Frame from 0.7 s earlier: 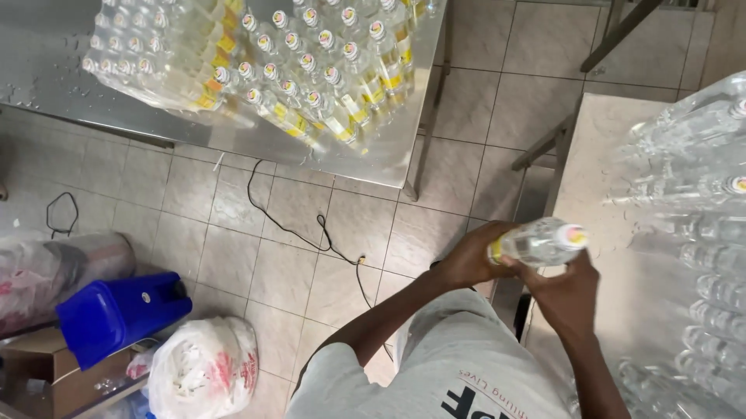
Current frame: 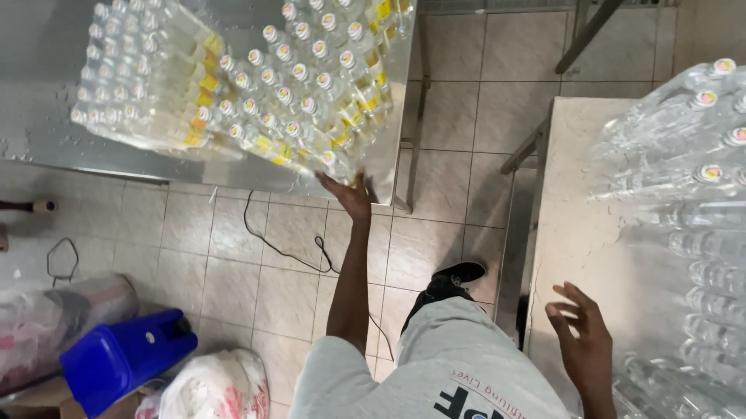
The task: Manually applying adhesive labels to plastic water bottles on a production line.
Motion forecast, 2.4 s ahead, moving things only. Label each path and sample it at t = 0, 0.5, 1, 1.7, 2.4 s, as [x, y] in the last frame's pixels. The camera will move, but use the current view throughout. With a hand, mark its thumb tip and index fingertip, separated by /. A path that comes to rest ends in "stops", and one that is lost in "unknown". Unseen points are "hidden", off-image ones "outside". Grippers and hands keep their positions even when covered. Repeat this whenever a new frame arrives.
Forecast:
clear bottle with yellow label: [342, 166] [307, 126] hidden hidden hidden
clear unlabeled water bottle: [659, 183] [659, 183] [659, 183] outside outside
left hand: [360, 172]/[318, 173] [335, 119]/[279, 139] [609, 197]/[601, 145] outside outside
right hand: [550, 309]/[565, 286] [582, 332]/[598, 314] [620, 382]/[626, 367] outside outside

